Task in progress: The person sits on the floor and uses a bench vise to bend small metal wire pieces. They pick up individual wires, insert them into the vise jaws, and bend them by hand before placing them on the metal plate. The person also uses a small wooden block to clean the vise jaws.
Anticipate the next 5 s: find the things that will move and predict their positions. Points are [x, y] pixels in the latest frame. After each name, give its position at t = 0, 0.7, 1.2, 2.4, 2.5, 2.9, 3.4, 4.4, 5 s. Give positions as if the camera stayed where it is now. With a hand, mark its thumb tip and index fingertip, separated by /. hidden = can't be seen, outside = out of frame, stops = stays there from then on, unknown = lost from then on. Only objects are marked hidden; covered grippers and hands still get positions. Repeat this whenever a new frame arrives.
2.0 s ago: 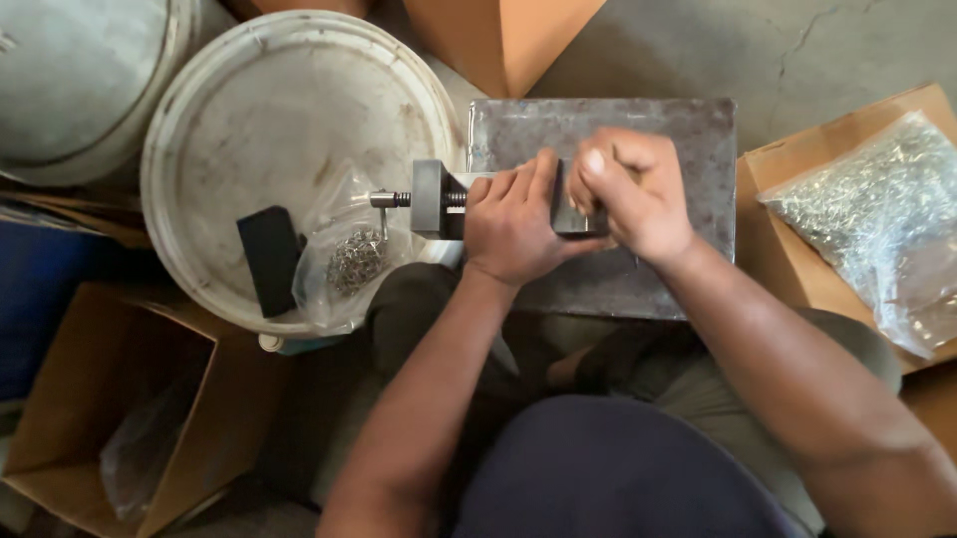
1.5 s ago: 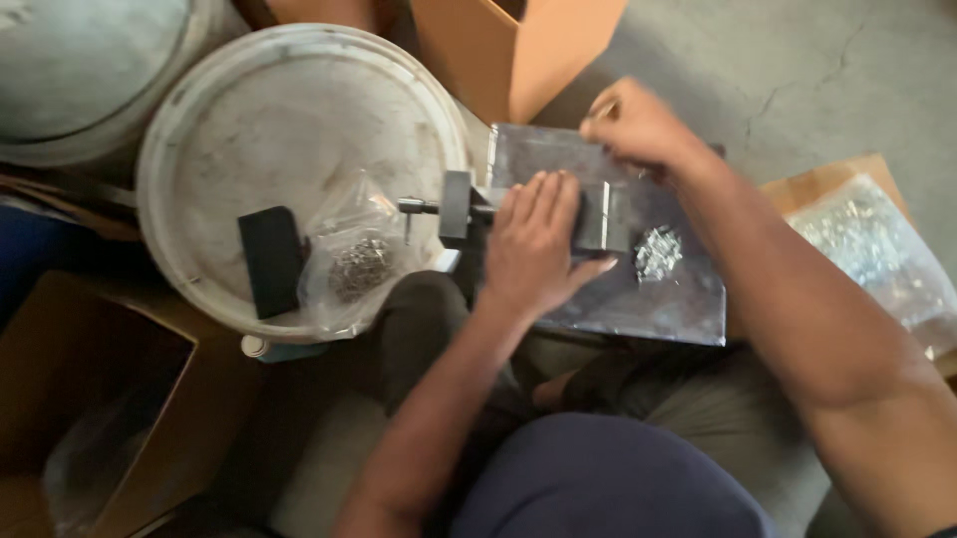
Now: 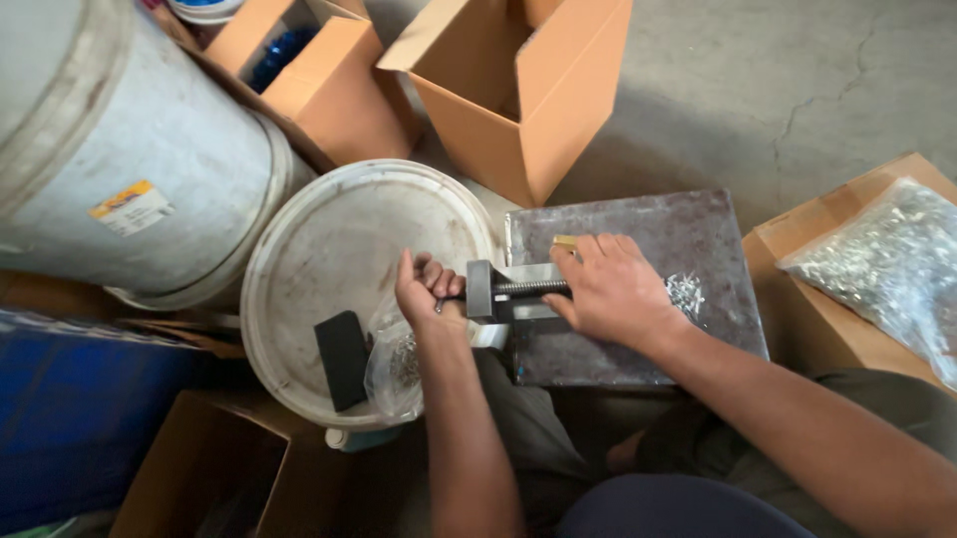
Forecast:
steel bench vise: [550, 291] [533, 294] [534, 286] [548, 268] stops
bunch of bent metal wires: [601, 269] [601, 269] [601, 269] [601, 269] [601, 269] [601, 269] [590, 314] [596, 330] hidden
left hand: [399, 257]/[420, 269] [437, 249]/[443, 265] [425, 291]/[441, 298] [460, 351]/[470, 355] [530, 354]/[550, 347] [587, 302]/[624, 307] [579, 296]/[615, 292] [591, 300]/[604, 303] [445, 317]/[459, 318]
right hand: [548, 304]/[555, 253] [546, 324]/[553, 254] [544, 319]/[550, 250] [619, 327]/[630, 227] [615, 328]/[624, 229] [607, 317]/[603, 229] [599, 343]/[595, 271] [666, 342]/[661, 316] [693, 340]/[690, 325]

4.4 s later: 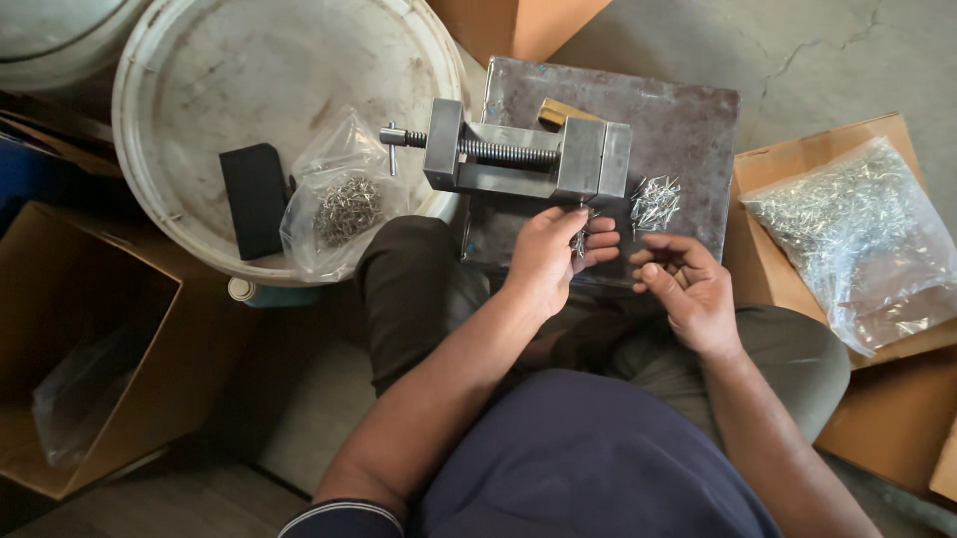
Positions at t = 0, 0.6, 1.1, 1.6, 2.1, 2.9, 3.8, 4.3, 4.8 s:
left hand: [577, 208]/[590, 215] [408, 194]/[424, 197] [339, 170]/[351, 182] [334, 177]/[341, 184] [491, 227]/[470, 200] [538, 248]/[500, 210] [591, 261]/[563, 220] [590, 255]/[569, 232] [568, 246]/[551, 233]
right hand: [647, 267]/[647, 239] [666, 272]/[667, 256] [664, 273]/[665, 258] [654, 268]/[654, 241] [781, 211]/[771, 219] [712, 227]/[690, 224] [713, 223]/[690, 220] [724, 225]/[729, 213] [660, 229]/[696, 187]

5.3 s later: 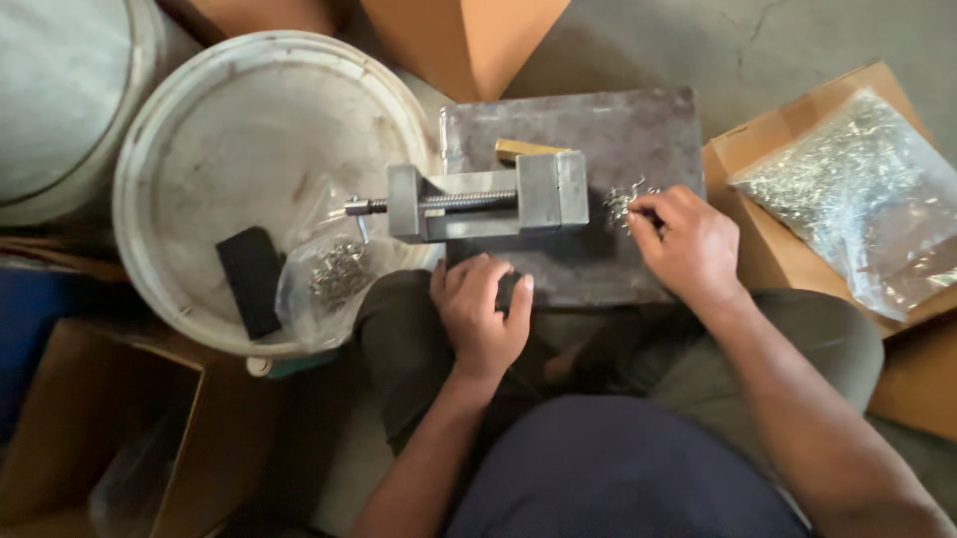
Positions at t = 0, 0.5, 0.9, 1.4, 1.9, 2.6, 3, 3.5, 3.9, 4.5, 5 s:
small metal wire piece: hidden [631, 215] [628, 221] [615, 234] [610, 234] [607, 239] [613, 245] [602, 244] [557, 163] stops
left hand: [527, 280]/[512, 269] [601, 279]/[590, 262] [613, 266]/[598, 234] [610, 246]/[606, 234] [608, 244]/[602, 242] [611, 255]/[605, 249] [618, 275]/[608, 250] [596, 253]/[599, 267] [514, 260]/[512, 266] [351, 204]/[357, 200] [341, 195]/[352, 193]
right hand: [633, 219]/[637, 210] [638, 219]/[646, 213] [636, 223]/[642, 217] [628, 236]/[635, 231] [662, 221]/[664, 213] [619, 255]/[618, 239] [627, 247]/[634, 237] [617, 239]/[618, 235] [571, 165]/[570, 156] [599, 168]/[591, 149] [665, 239]/[664, 226]

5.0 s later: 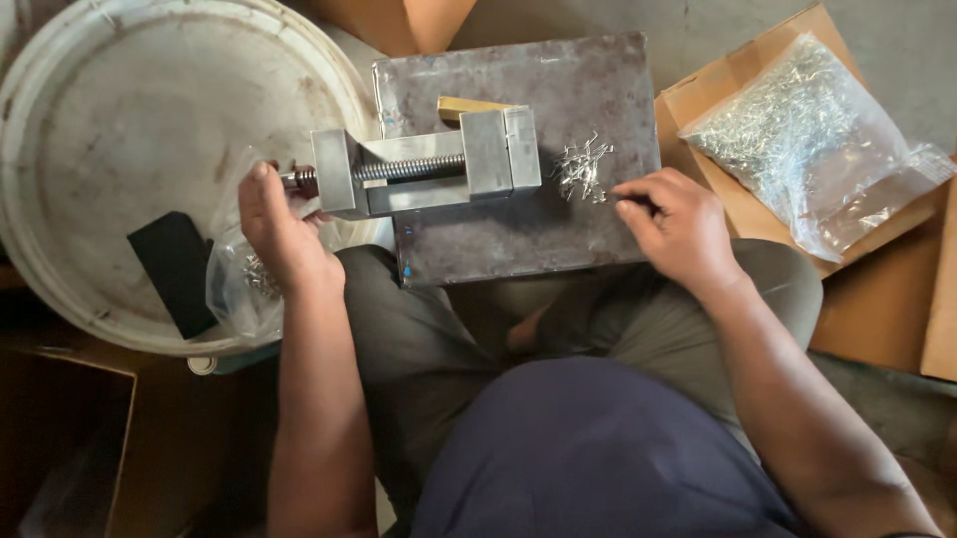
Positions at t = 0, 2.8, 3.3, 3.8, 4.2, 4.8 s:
steel bench vise: [425, 164] [462, 107] [462, 107] [462, 107] [462, 107] [484, 120]
small metal wire piece: hidden hidden hidden hidden [611, 157] [593, 198]

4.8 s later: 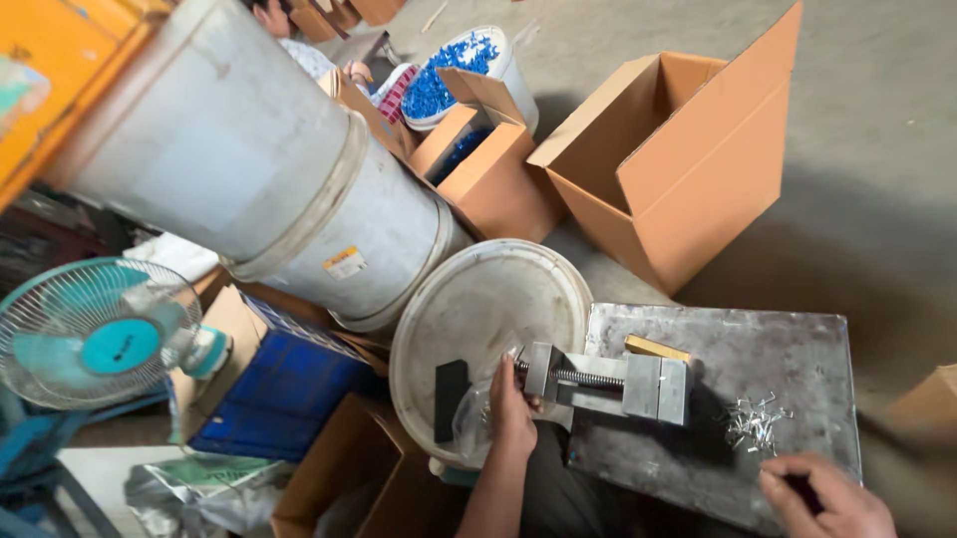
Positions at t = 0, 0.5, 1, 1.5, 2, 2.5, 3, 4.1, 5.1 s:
steel bench vise: [604, 383] [601, 381] [583, 379] [574, 372] [563, 373] [567, 374] [564, 368] [551, 373] [560, 371]
small metal wire piece: [760, 469] [737, 484] [740, 464] [668, 369] [652, 370] [650, 365] [645, 359] [645, 359] hidden
small metal wire piece: hidden hidden hidden hidden hidden hidden hidden [739, 444] [654, 353]
left hand: [503, 360]/[519, 365] [501, 366]/[514, 361] [491, 359]/[499, 353] [493, 341]/[515, 339] [496, 339]/[516, 338] [509, 343]/[509, 335] [508, 344]/[498, 339] [482, 348]/[495, 346] [495, 344]/[506, 340]
right hand: [765, 478]/[771, 468] [737, 483]/[749, 481] [744, 469]/[750, 461] [662, 370]/[666, 362] [637, 368]/[640, 361] [634, 369]/[632, 360] [738, 391]/[738, 381] [749, 452]/[752, 445] [660, 352]/[667, 361]

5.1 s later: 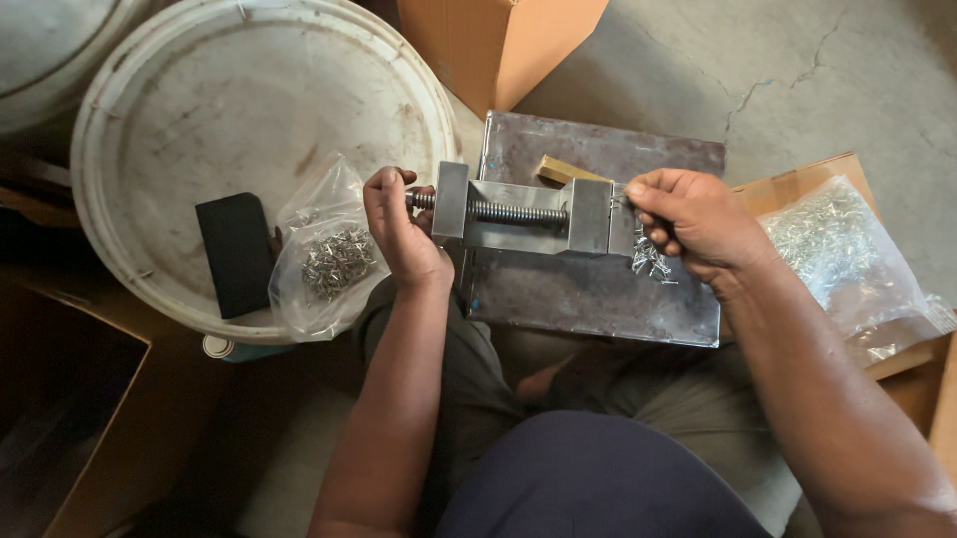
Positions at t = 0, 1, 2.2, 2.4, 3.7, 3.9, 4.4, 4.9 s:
small metal wire piece: hidden hidden [667, 230] [635, 189] [616, 193] hidden hidden hidden
right hand: [633, 189]/[633, 200] [641, 195]/[639, 190] [688, 229]/[685, 231] [657, 184]/[655, 191] [654, 204]/[657, 198] [686, 236]/[686, 228] [677, 291]/[680, 281] [679, 294]/[679, 290]

